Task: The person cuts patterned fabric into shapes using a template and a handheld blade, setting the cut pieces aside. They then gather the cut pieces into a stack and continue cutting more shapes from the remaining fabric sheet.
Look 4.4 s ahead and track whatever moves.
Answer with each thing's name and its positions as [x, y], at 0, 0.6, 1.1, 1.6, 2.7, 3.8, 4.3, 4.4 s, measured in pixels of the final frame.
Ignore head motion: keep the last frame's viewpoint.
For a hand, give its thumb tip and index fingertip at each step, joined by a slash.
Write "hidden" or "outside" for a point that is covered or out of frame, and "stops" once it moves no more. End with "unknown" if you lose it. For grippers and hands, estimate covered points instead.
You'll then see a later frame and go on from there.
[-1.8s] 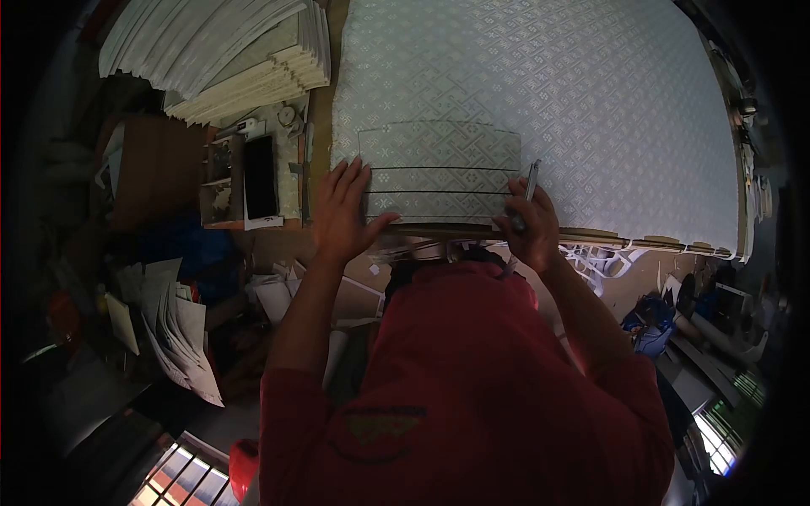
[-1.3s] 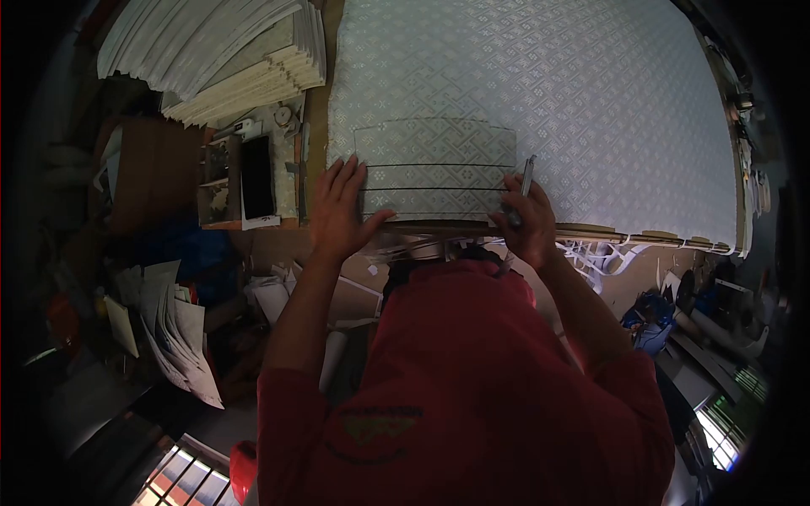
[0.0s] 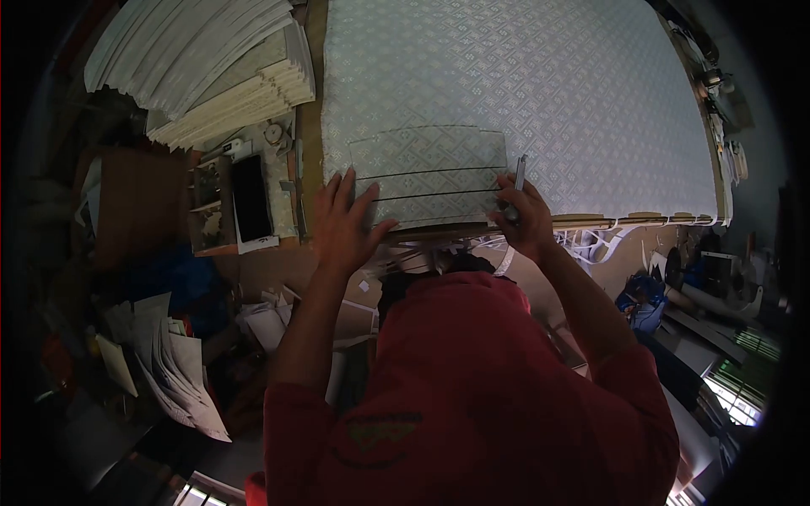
metal utility knife: [518, 183] [517, 182] [514, 183] [520, 190] [541, 207] hidden [530, 234] [540, 231]
left hand: [392, 222]/[375, 186] [381, 214]/[374, 188] [422, 175]/[460, 166] [416, 178]/[481, 178] [420, 174]/[479, 182] [422, 189]/[482, 186] [419, 189]/[480, 187] [400, 195]/[478, 187]
right hand: [493, 216]/[502, 195] [495, 217]/[503, 195] [499, 218]/[505, 195] [506, 226]/[514, 206] [537, 214]/[536, 205] [371, 250]/[360, 242] [522, 236]/[527, 228] [534, 230]/[539, 225]

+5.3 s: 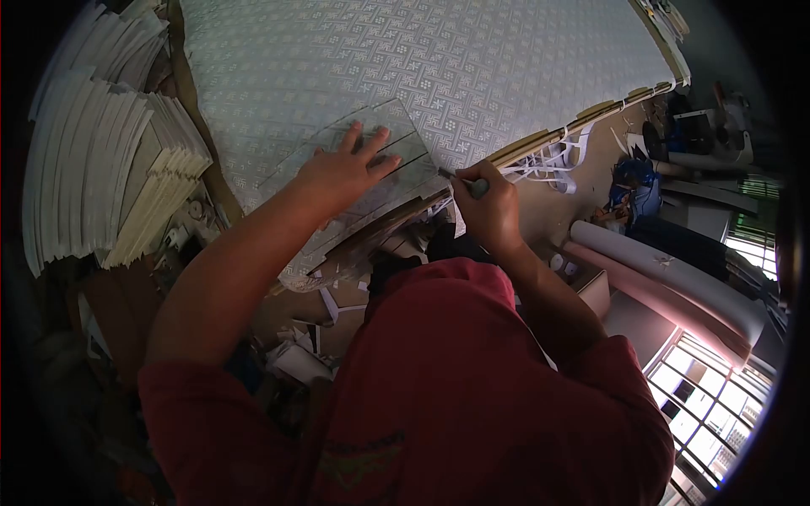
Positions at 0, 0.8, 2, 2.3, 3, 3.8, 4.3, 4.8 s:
metal utility knife: [463, 181] [421, 111] [404, 93] [401, 103] [389, 117] [366, 90] [287, 141] [278, 139]
left hand: [321, 215]/[393, 162] [358, 183]/[393, 163] [349, 181]/[392, 160] [361, 180]/[393, 159] [369, 183]/[393, 162] [374, 186]/[392, 165] [396, 167]/[385, 138] [390, 176]/[392, 150]
right hand: [454, 181]/[462, 178] [413, 112]/[421, 110] [405, 100]/[402, 95] [395, 105]/[399, 99] [384, 117]/[390, 111] [368, 98]/[363, 92] [290, 148]/[284, 143] [284, 144]/[276, 141]

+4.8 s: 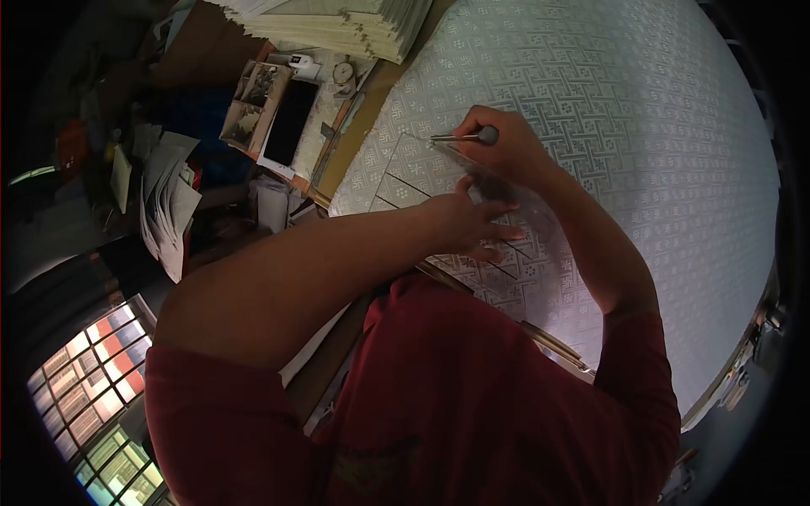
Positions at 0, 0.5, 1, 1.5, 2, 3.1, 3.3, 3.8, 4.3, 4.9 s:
metal utility knife: [464, 137] [444, 112] [452, 107] [449, 137] [431, 134] [391, 122] [364, 176] [356, 192] [610, 268] [501, 251]
left hand: [481, 260]/[507, 244] [467, 248]/[494, 255] [463, 257]/[493, 259] [493, 263]/[517, 238] [492, 266]/[519, 239] [495, 264]/[522, 245] [487, 267]/[516, 252] [490, 261]/[519, 240] [402, 220]/[424, 180] [392, 234]/[389, 193]
right hand: [462, 147]/[461, 136] [453, 123]/[448, 116] [454, 118]/[445, 109] [447, 146]/[448, 135] [423, 140]/[428, 131] [400, 136]/[392, 128] [375, 185]/[366, 182] [364, 202]/[352, 200] [611, 273]/[610, 260] [465, 265]/[473, 252]

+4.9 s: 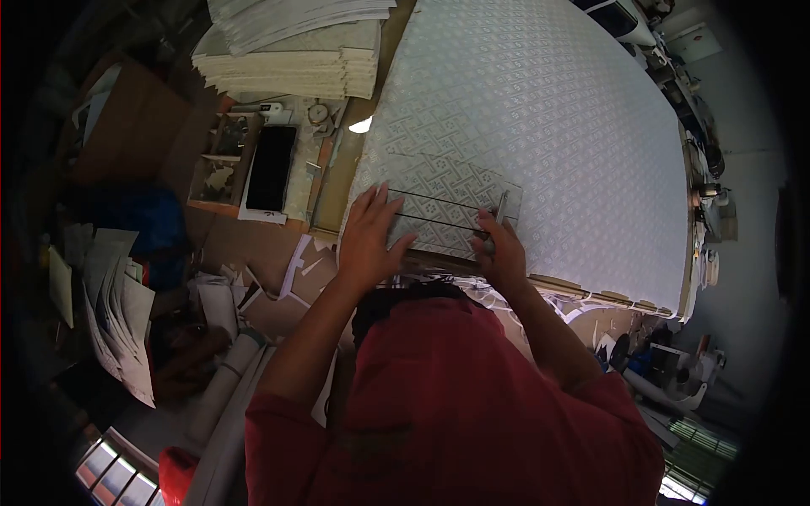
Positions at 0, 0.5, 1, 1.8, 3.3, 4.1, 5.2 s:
clear template with black lines: [451, 209] [540, 215] [555, 229] [554, 230] [559, 237] stops
metal utility knife: [500, 215] [573, 232] [593, 238] [592, 239] [609, 264] stops
cut patterned fabric piece: [428, 205] [428, 205] [424, 203] [431, 203] [492, 83] stops
left hand: [409, 237]/[399, 200] [413, 234]/[402, 197] [426, 219]/[417, 193] [423, 192]/[404, 185] [530, 257]/[539, 221] [528, 270]/[535, 233] [530, 267]/[536, 233]
right hand: [475, 242]/[480, 225] [556, 235]/[566, 225] [577, 250]/[587, 239] [574, 251]/[584, 239] [592, 278]/[603, 268] [583, 286]/[598, 274] [581, 282]/[596, 272]

